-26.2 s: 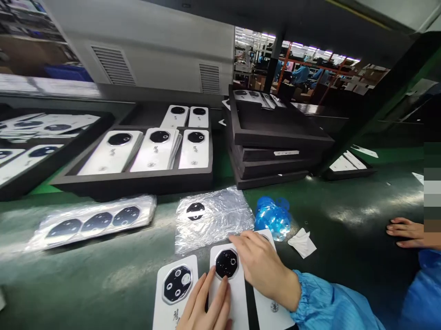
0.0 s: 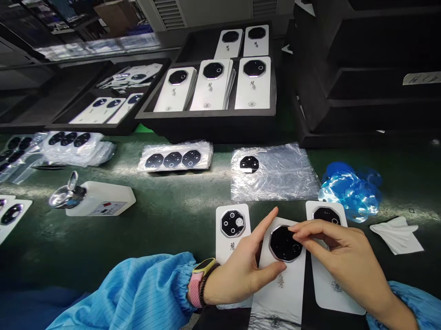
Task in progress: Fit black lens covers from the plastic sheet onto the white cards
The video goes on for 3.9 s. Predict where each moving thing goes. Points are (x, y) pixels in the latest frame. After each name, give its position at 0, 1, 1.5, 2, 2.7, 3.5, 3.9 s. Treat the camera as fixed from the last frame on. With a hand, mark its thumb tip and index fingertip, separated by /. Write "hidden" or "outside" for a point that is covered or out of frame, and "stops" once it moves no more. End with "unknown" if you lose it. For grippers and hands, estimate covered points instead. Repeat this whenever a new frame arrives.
white card with octagonal camera frame: (280, 272) (280, 273) (280, 273) (281, 276) (279, 282) (275, 278) (277, 272)
black lens cover: (285, 243) (284, 242) (284, 244) (286, 250) (286, 258) (284, 255) (281, 247)
left hand: (285, 265)/(277, 207) (284, 262)/(276, 205) (284, 265)/(277, 208) (283, 273)/(280, 214) (269, 262)/(281, 221) (270, 253)/(282, 229) (265, 240)/(272, 212)
right hand: (295, 228)/(292, 238) (301, 236)/(284, 242) (302, 249)/(281, 247) (312, 256)/(284, 242) (297, 239)/(282, 246) (299, 243)/(291, 261) (292, 256)/(297, 269)

